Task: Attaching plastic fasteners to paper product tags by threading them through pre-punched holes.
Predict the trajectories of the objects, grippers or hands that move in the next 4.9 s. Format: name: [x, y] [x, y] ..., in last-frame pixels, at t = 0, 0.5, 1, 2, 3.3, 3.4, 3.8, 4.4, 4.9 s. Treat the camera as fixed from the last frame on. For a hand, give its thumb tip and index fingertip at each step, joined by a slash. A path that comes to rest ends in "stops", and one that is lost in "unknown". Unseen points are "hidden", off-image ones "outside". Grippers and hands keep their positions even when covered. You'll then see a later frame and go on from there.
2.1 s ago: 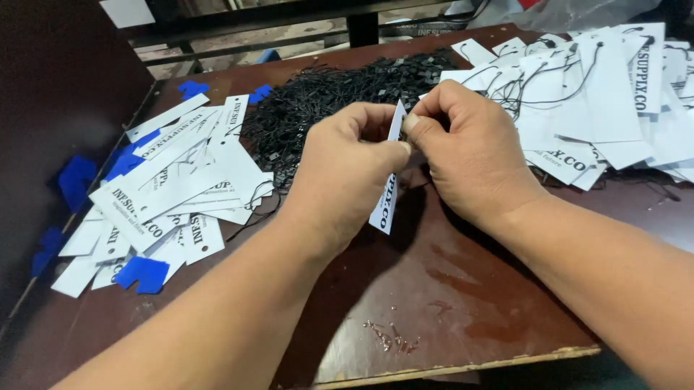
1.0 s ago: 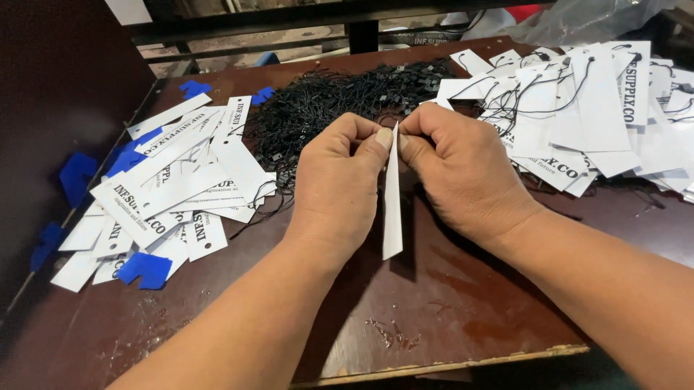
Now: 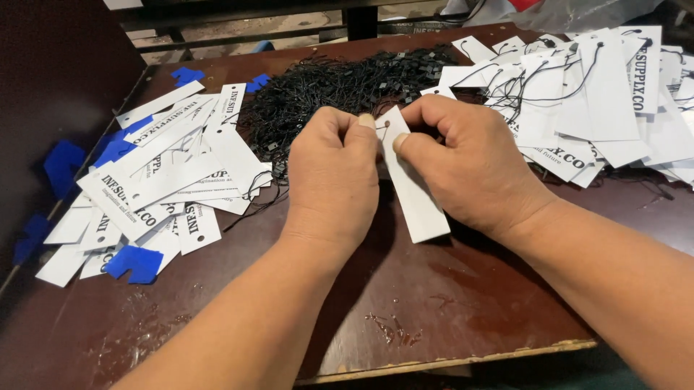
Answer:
white paper tag: [412, 175] [418, 152] [459, 105] hidden hidden hidden hidden hidden hidden
black string fastener: [380, 127] [387, 122] [443, 92] hidden hidden hidden hidden hidden hidden
pile of white tags with black strings: [575, 103] [575, 103] [575, 103] [575, 103] [575, 103] [575, 103] [596, 110] [610, 118] [622, 111]
left hand: [364, 120]/[366, 144] [340, 134]/[323, 133] [388, 161]/[377, 174] [393, 144]/[388, 154] [381, 128]/[367, 105] [396, 147]/[381, 138] [380, 139]/[368, 146] [489, 134]/[470, 127] [555, 136]/[514, 120]
right hand: [401, 138]/[388, 141] [425, 119]/[420, 120] [468, 71]/[466, 71] [622, 17]/[633, 38] [448, 97]/[439, 90] [422, 112]/[411, 96] [486, 116]/[486, 98] [568, 61]/[564, 40] [604, 94]/[643, 60]

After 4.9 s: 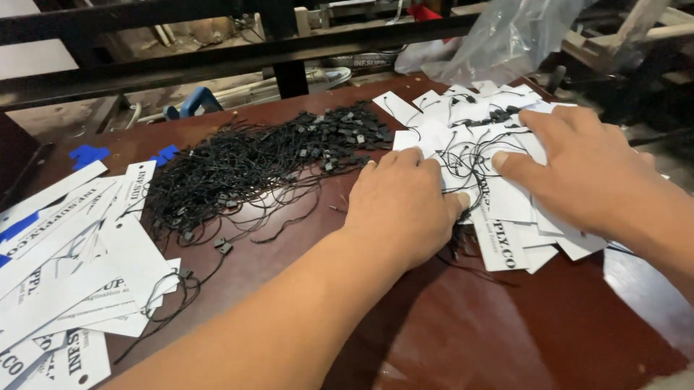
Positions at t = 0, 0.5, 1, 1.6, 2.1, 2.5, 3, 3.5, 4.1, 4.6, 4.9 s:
pile of white tags with black strings: [515, 173] [534, 174] [528, 180] [385, 184] stops
left hand: [465, 194]/[431, 176] [463, 135]/[426, 132] [411, 126]/[389, 128] [316, 196]/[301, 184] [296, 197]/[288, 191] [283, 192]/[283, 180] [220, 188]/[228, 170] [238, 189]/[250, 180] [272, 192]/[269, 159] [279, 191]/[285, 194] [269, 194]/[278, 197]
right hand: [500, 153]/[530, 115] [509, 158]/[536, 120] [516, 161]/[542, 121] [494, 108]/[496, 64] [365, 187]/[354, 176] [347, 171]/[336, 165] [293, 168]/[291, 171] [288, 163]/[303, 166] [300, 163]/[301, 173] [348, 188]/[338, 193] [377, 182]/[359, 183]

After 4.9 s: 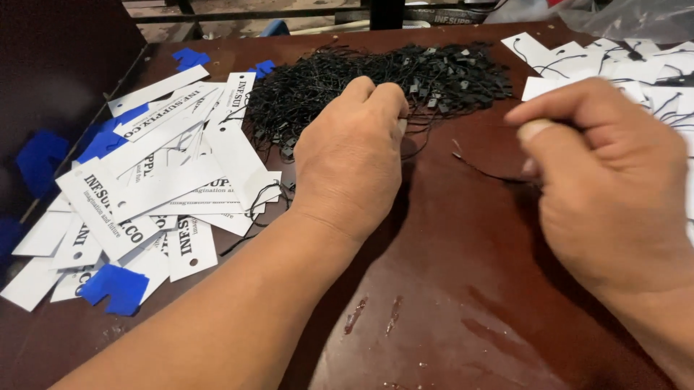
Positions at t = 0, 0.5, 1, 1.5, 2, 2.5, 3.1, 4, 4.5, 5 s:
white paper tag: [241, 166] [241, 166] [241, 166] [241, 166] [241, 166] [241, 166] [241, 166] [241, 166] [184, 98] [422, 177]
black string fastener: hidden [422, 120] [485, 139] [507, 152] [489, 157] [494, 144] [436, 145] [433, 166] [436, 166] [470, 155]
left hand: [384, 123]/[392, 129] [408, 138]/[398, 135] [382, 136]/[397, 130] [378, 134]/[394, 111] [388, 134]/[397, 125] [369, 106]/[385, 96] [432, 165]/[439, 121] [262, 124]/[186, 144] [172, 63]/[163, 80] [413, 164]/[430, 123]
right hand: [536, 125]/[513, 122] [435, 135]/[423, 96] [499, 100]/[506, 112] [536, 92]/[537, 103] [497, 123]/[492, 141] [515, 117]/[499, 134] [457, 152]/[439, 129] [441, 167]/[442, 184] [446, 167]/[446, 188] [476, 137]/[473, 155]

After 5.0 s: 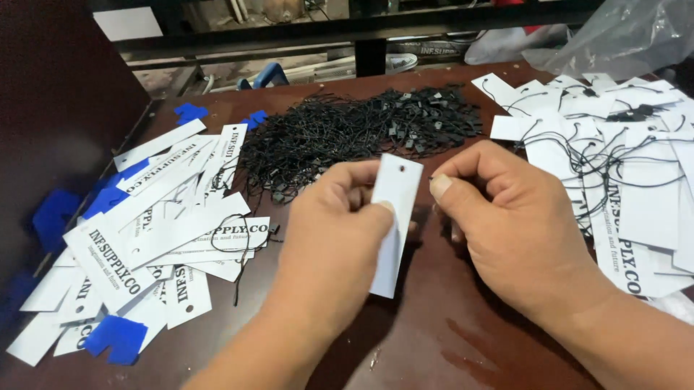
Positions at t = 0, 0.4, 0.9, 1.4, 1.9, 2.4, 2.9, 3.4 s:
white paper tag: [390, 225] [403, 242] [406, 243] [445, 265] [474, 253] [442, 253] [453, 222] [488, 192]
black string fastener: [436, 200] [426, 186] [427, 183] [414, 205] [407, 206] [398, 202] [393, 186] [468, 173]
left hand: [383, 213]/[398, 171] [409, 231]/[429, 187] [419, 238]/[436, 187] [407, 214]/[415, 208] [396, 206]/[396, 221] [380, 194]/[382, 208] [328, 174]/[319, 184] [448, 253]/[440, 252]
right hand: [439, 183]/[438, 200] [440, 190]/[434, 204] [440, 190]/[437, 208] [420, 206]/[414, 223] [424, 226]/[409, 231] [422, 206]/[409, 217] [452, 181]/[450, 192] [495, 150]/[494, 158]

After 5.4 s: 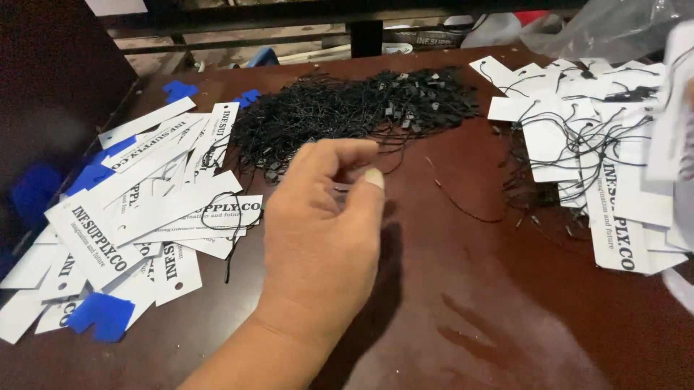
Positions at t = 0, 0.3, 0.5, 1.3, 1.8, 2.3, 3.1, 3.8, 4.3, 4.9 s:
black string fastener: hidden hidden hidden [292, 122] [398, 179] [392, 160] [345, 157] [369, 163] [381, 166] [395, 168]
left hand: [365, 175]/[374, 152] [268, 156]/[271, 127] [301, 195]/[304, 198] [297, 105]/[281, 123] [397, 188]/[389, 191] [382, 178]/[394, 141] [324, 140]/[333, 135] [353, 147]/[359, 148] [369, 150]/[369, 160] [380, 159]/[380, 167]

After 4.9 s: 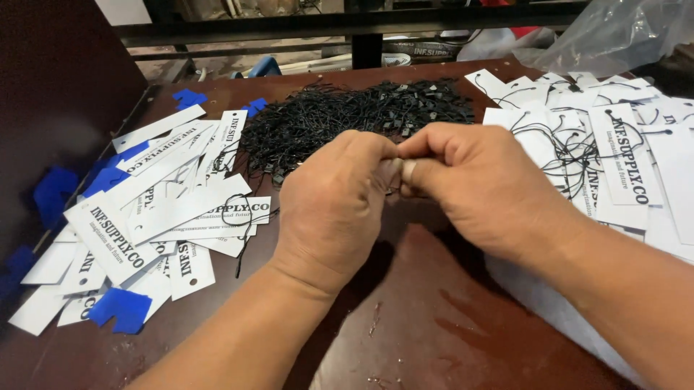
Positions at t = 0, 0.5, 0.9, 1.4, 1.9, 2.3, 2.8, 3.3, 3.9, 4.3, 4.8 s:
white paper tag: [190, 209] [190, 209] [190, 209] [190, 209] [190, 209] [190, 209] [190, 209] [124, 214] [341, 176] [394, 161] [379, 185]
black string fastener: [397, 168] [374, 177] [374, 169] [384, 170] [385, 184] [388, 185] [387, 190] [387, 190] [412, 190] [427, 207] [420, 190]
left hand: [384, 159]/[383, 167] [368, 151]/[367, 161] [363, 159]/[377, 154] [376, 170]/[378, 139] [377, 171]/[386, 147] [376, 170]/[386, 152] [181, 190]/[184, 185] [165, 191]/[114, 198] [311, 197]/[328, 148] [386, 158]/[372, 120] [359, 134]/[355, 135]
right hand: [402, 168]/[385, 176] [448, 169]/[433, 165] [449, 178]/[434, 174] [400, 172]/[377, 163] [385, 190]/[382, 188] [391, 192]/[392, 200] [397, 188]/[399, 204] [399, 189]/[401, 205] [419, 167]/[417, 176] [424, 158]/[424, 173] [430, 155]/[423, 163]

